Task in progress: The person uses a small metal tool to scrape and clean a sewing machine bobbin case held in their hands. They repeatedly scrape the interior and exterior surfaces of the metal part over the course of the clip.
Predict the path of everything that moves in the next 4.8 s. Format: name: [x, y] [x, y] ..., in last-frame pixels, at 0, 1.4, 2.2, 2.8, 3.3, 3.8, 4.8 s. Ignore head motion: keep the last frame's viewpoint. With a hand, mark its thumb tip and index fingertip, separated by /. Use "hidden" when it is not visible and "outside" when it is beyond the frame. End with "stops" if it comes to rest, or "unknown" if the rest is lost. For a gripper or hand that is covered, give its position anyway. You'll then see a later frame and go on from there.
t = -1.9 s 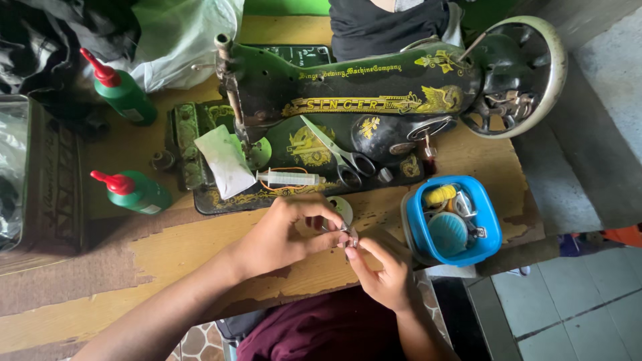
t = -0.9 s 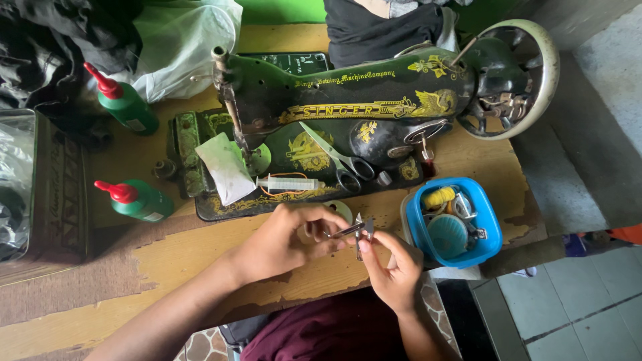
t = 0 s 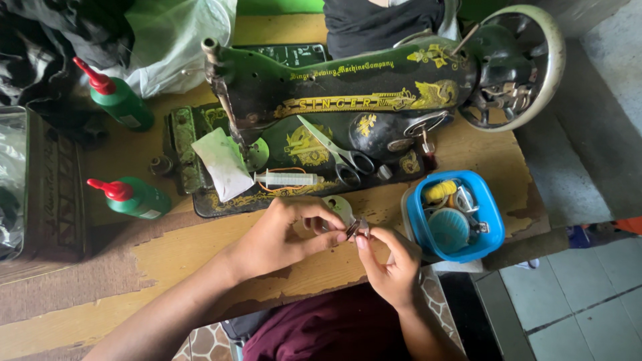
metal thread snips: [364, 230] [369, 229] [365, 234] [358, 232] [372, 234] [378, 237] [383, 218]
left hand: [340, 239]/[345, 227] [337, 236]/[341, 208] [332, 232]/[339, 218] [331, 235]/[338, 223] [331, 239]/[338, 226] [334, 247]/[342, 228] [329, 239]/[338, 214]
right hand: [361, 238]/[366, 229] [364, 236]/[370, 227] [358, 240]/[363, 232] [356, 238]/[361, 231] [364, 234]/[369, 225] [364, 234]/[371, 225] [375, 226]/[380, 217]

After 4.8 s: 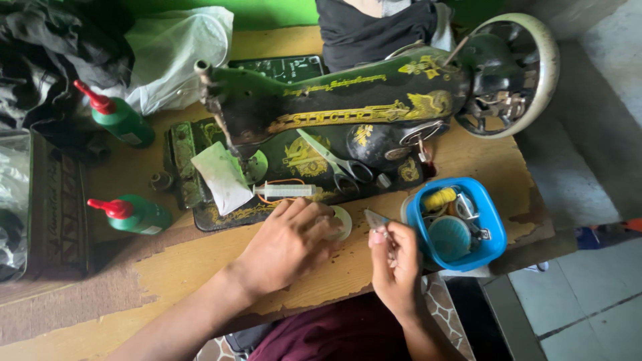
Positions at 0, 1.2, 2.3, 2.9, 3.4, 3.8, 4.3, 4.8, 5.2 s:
metal thread snips: [381, 229] [365, 222] [376, 229] [366, 239] [366, 240] [370, 239] [367, 240] [361, 239] [361, 238]
small metal sewing machine part: hidden [328, 235] [336, 236] [334, 218] [334, 222] [342, 227] [346, 231] [343, 230] [342, 226]
left hand: [328, 251]/[336, 226] [333, 247]/[335, 228] [336, 251]/[335, 240] [325, 230]/[331, 225] [330, 232]/[338, 218] [335, 238]/[347, 220] [343, 246]/[347, 227] [335, 239]/[342, 225] [334, 236]/[341, 223]
right hand: [374, 237]/[379, 228] [356, 225]/[363, 221] [368, 243]/[359, 237] [364, 245]/[356, 224] [352, 242]/[359, 219] [356, 239]/[366, 217] [350, 242]/[360, 217] [348, 244]/[358, 221] [348, 243]/[352, 228]

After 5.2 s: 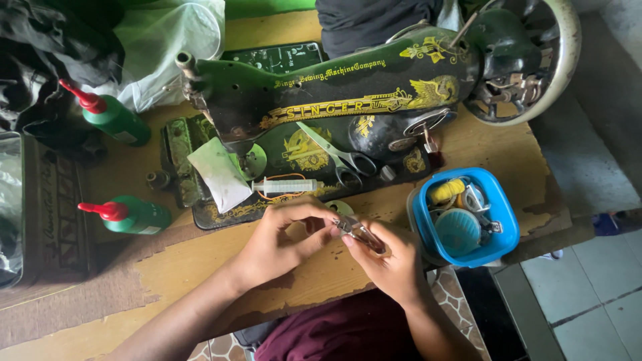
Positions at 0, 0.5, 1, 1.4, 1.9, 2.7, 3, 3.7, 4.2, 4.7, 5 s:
metal thread snips: [362, 235] [367, 235] [367, 235] [369, 236] [372, 235] [371, 231] [373, 230] [376, 232] [375, 233] stops
small metal sewing machine part: [341, 224] [341, 225] [340, 224] [338, 225] [335, 223] [327, 213] [329, 213] [328, 228] [331, 230] stops
left hand: [333, 234]/[340, 221] [333, 236]/[340, 220] [330, 232]/[336, 222] [331, 232]/[335, 220] [330, 232]/[335, 221] [323, 221]/[325, 211] [323, 221]/[326, 212] [323, 223]/[328, 213] [323, 226]/[331, 216] [326, 233]/[335, 221] [331, 247]/[339, 223]
right hand: [349, 240]/[353, 225] [353, 241]/[360, 215] [354, 242]/[362, 219] [359, 240]/[362, 229] [365, 236]/[368, 230] [369, 236]/[367, 226] [372, 235]/[369, 225] [377, 236]/[374, 229] stops

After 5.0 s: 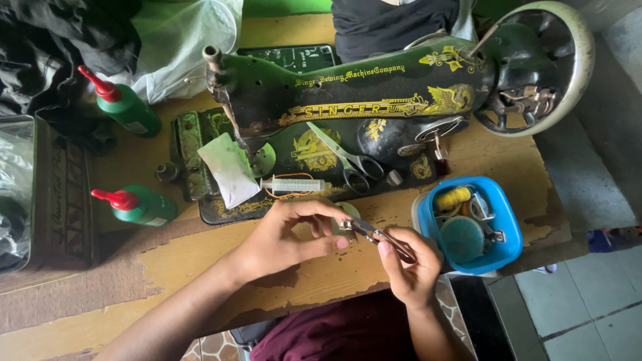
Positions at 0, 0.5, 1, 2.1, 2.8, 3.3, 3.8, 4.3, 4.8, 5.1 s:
metal thread snips: [383, 240] [375, 243] [373, 243] [371, 246] [379, 238] [379, 231] [378, 238] [382, 238] [367, 232] [363, 230]
small metal sewing machine part: [345, 226] [347, 229] [343, 231] [350, 242] [346, 230] [345, 236] [344, 243] [340, 244] [331, 230] [329, 229]
left hand: [342, 246]/[351, 223] [340, 241]/[348, 223] [339, 247]/[349, 229] [343, 241]/[353, 229] [340, 235]/[346, 225] [340, 237]/[347, 226] [339, 243]/[349, 231] [339, 239]/[348, 231] [329, 234]/[333, 229] [328, 232]/[328, 230]
right hand: [385, 243]/[383, 234] [373, 249]/[374, 238] [368, 249]/[369, 238] [371, 253]/[373, 240] [379, 240]/[382, 228] [382, 235]/[398, 212] [377, 240]/[397, 214] [379, 241]/[402, 216] [367, 247]/[378, 220] [360, 247]/[368, 222]

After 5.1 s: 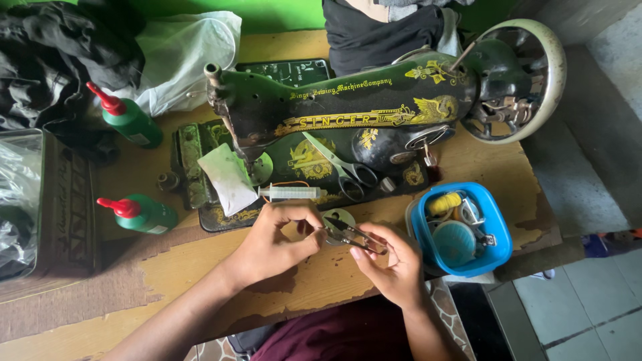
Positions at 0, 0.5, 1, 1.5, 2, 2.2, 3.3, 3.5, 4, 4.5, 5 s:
small metal sewing machine part: [323, 234] [322, 230] [332, 218] [329, 220] [330, 222] [330, 220] [330, 225] [328, 224] [331, 228] stops
left hand: [322, 236]/[322, 235] [323, 231]/[320, 233] [329, 229]/[332, 217] [326, 229]/[325, 228] [323, 236]/[328, 227] [325, 234]/[331, 219] [333, 238]/[330, 223] [331, 237]/[331, 224] [330, 242]/[332, 225] stops
right hand: [354, 252]/[361, 228] [352, 252]/[361, 229] [357, 251]/[366, 226] [353, 254]/[355, 239] [359, 251]/[361, 237] [363, 248]/[367, 228] [360, 245]/[362, 229] [363, 248]/[363, 231] [370, 243]/[364, 238] stops

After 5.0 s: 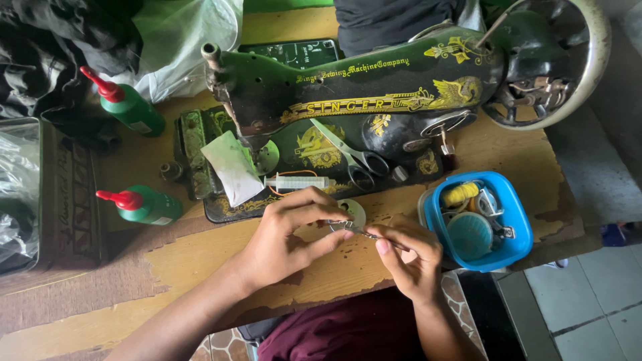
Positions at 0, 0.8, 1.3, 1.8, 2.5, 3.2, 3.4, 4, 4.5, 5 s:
metal thread snips: [376, 238] [374, 239] [374, 240] [369, 237] [370, 234] [366, 228] [365, 231] stops
left hand: [344, 239]/[348, 218] [339, 242]/[347, 217] [336, 240]/[347, 218] [339, 235]/[347, 216] [342, 239]/[353, 213] [347, 240]/[349, 216] [346, 240]/[348, 218] [344, 237]/[346, 224] [344, 237]/[345, 226] [342, 241]/[343, 231]
right hand: [380, 239]/[379, 233] [377, 246]/[377, 224] [374, 246]/[375, 221] [371, 246]/[368, 226] [365, 248]/[370, 223] [367, 239]/[366, 213] [367, 242]/[363, 222] [366, 242]/[364, 222] [366, 242]/[363, 225] [365, 245]/[364, 228]

